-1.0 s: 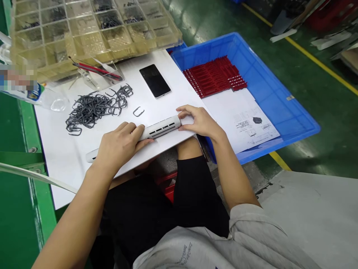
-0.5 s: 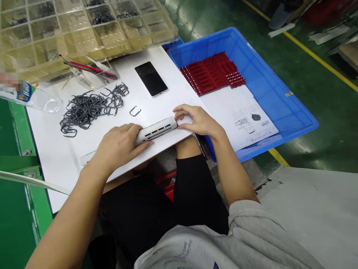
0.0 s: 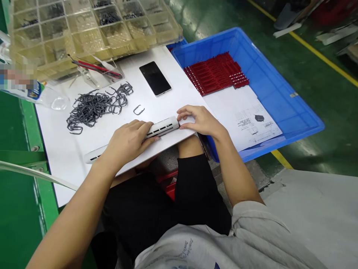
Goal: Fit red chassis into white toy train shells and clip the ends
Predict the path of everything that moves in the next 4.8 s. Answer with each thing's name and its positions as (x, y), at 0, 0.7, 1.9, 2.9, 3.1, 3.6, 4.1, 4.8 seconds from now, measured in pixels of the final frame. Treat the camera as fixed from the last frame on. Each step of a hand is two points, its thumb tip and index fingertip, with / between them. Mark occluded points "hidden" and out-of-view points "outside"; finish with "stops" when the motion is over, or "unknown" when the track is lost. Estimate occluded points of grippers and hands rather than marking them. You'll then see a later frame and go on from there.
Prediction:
white toy train shell: (133, 140) (136, 140) (150, 231) (119, 242) (69, 258) (128, 229) (110, 264) (118, 217)
left hand: (156, 137)/(151, 130) (158, 137)/(153, 131) outside/(121, 241) outside/(81, 242) outside/(105, 223) (138, 243)/(136, 232) (117, 268)/(139, 252) (116, 249)/(129, 218)
right hand: (180, 128)/(175, 117) (167, 134)/(162, 121) (173, 225)/(163, 195) (155, 240)/(163, 200) outside/(130, 239) (125, 219)/(133, 185) (122, 180)/(124, 197) (135, 120)/(138, 122)

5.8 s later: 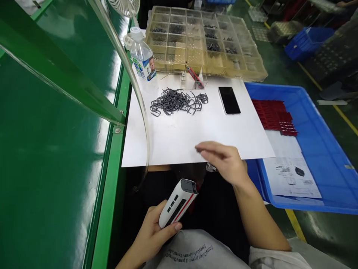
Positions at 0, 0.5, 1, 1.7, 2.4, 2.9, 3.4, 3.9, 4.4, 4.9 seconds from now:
white toy train shell: (177, 205) (182, 215) (197, 225) (199, 234) (122, 233) (141, 222) (156, 213) (169, 205) (179, 217) (195, 230)
small grey U-shaped clip: hidden hidden hidden hidden hidden (198, 109) (199, 130) (199, 138) hidden hidden
left hand: (179, 221)/(176, 213) (186, 229)/(182, 222) (196, 241)/(188, 235) (198, 243)/(190, 240) (118, 268)/(135, 212) unknown
right hand: (198, 152)/(193, 148) (200, 209)/(189, 196) (219, 223)/(206, 208) (217, 232)/(212, 217) (187, 243)/(184, 221) (198, 110)/(195, 109) (196, 129)/(201, 131) (196, 145)/(192, 142) (192, 210)/(183, 198) (213, 225)/(204, 210)

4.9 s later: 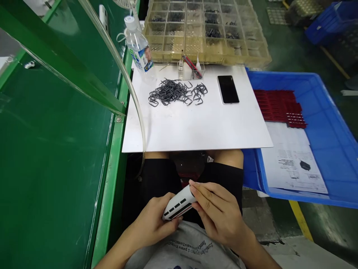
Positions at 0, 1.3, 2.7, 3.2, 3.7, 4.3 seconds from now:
white toy train shell: (180, 203) (104, 246) hidden hidden (86, 7) (86, 7)
red train chassis: hidden hidden hidden (278, 123) (317, 196) (203, 148)
left hand: (180, 218)/(179, 212) (114, 240)/(104, 240) unknown
right hand: (197, 200)/(189, 186) (164, 215)/(163, 193) (301, 114)/(287, 117) (273, 121)/(276, 120) (266, 205)/(261, 210) (217, 199)/(212, 194)

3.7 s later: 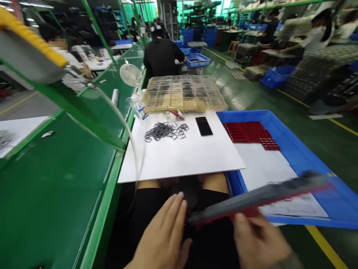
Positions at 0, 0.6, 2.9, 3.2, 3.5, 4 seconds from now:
red train chassis: (260, 200) (184, 171) (180, 150) stops
white toy train shell: hidden hidden (80, 177) (43, 201) (99, 242) (128, 229)
yellow air blow gun: (28, 41) (28, 41) (28, 41) (28, 41) hidden (185, 228)
left hand: (178, 236)/(185, 205) (177, 184)/(175, 179) (91, 175)/(81, 180) (52, 194)/(57, 200) (90, 238)/(117, 234) (116, 237)/(134, 237)
right hand: (225, 212)/(228, 221) (198, 221)/(192, 214) (153, 191)/(151, 192) (48, 85)/(74, 75) unknown

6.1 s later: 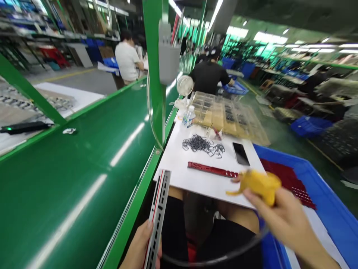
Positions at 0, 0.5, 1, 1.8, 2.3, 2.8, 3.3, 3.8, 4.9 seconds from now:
white toy train shell: (157, 220) (171, 229) (186, 237) (231, 186) (222, 166) (220, 168) (222, 168) (220, 168) (223, 176)
yellow air blow gun: (259, 186) (175, 24) (182, 53) hidden hidden hidden hidden hidden hidden
right hand: (241, 190)/(239, 186) outside/(174, 30) (219, 229)/(210, 208) (257, 197)/(258, 187) (250, 175)/(246, 166) (246, 178)/(243, 168) (247, 175)/(242, 167) (245, 174)/(239, 166) (248, 189)/(243, 180)

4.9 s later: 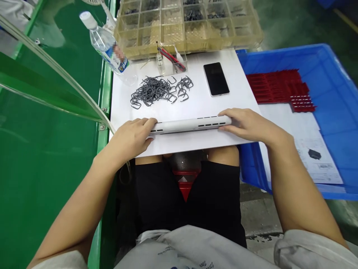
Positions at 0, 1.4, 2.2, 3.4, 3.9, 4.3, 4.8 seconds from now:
white toy train shell: (185, 126) (164, 136) (167, 137) (197, 210) (179, 219) (138, 191) (134, 195)
left hand: (150, 136)/(154, 127) (188, 137)/(184, 126) (189, 141)/(187, 128) (146, 226)/(150, 208) outside/(171, 211) (135, 239)/(143, 219) (136, 222)/(148, 194)
right hand: (218, 128)/(214, 119) (203, 139)/(202, 119) (200, 138)/(198, 130) (221, 228)/(224, 186) (175, 253)/(181, 202) (180, 110)/(181, 103) (190, 105)/(187, 101)

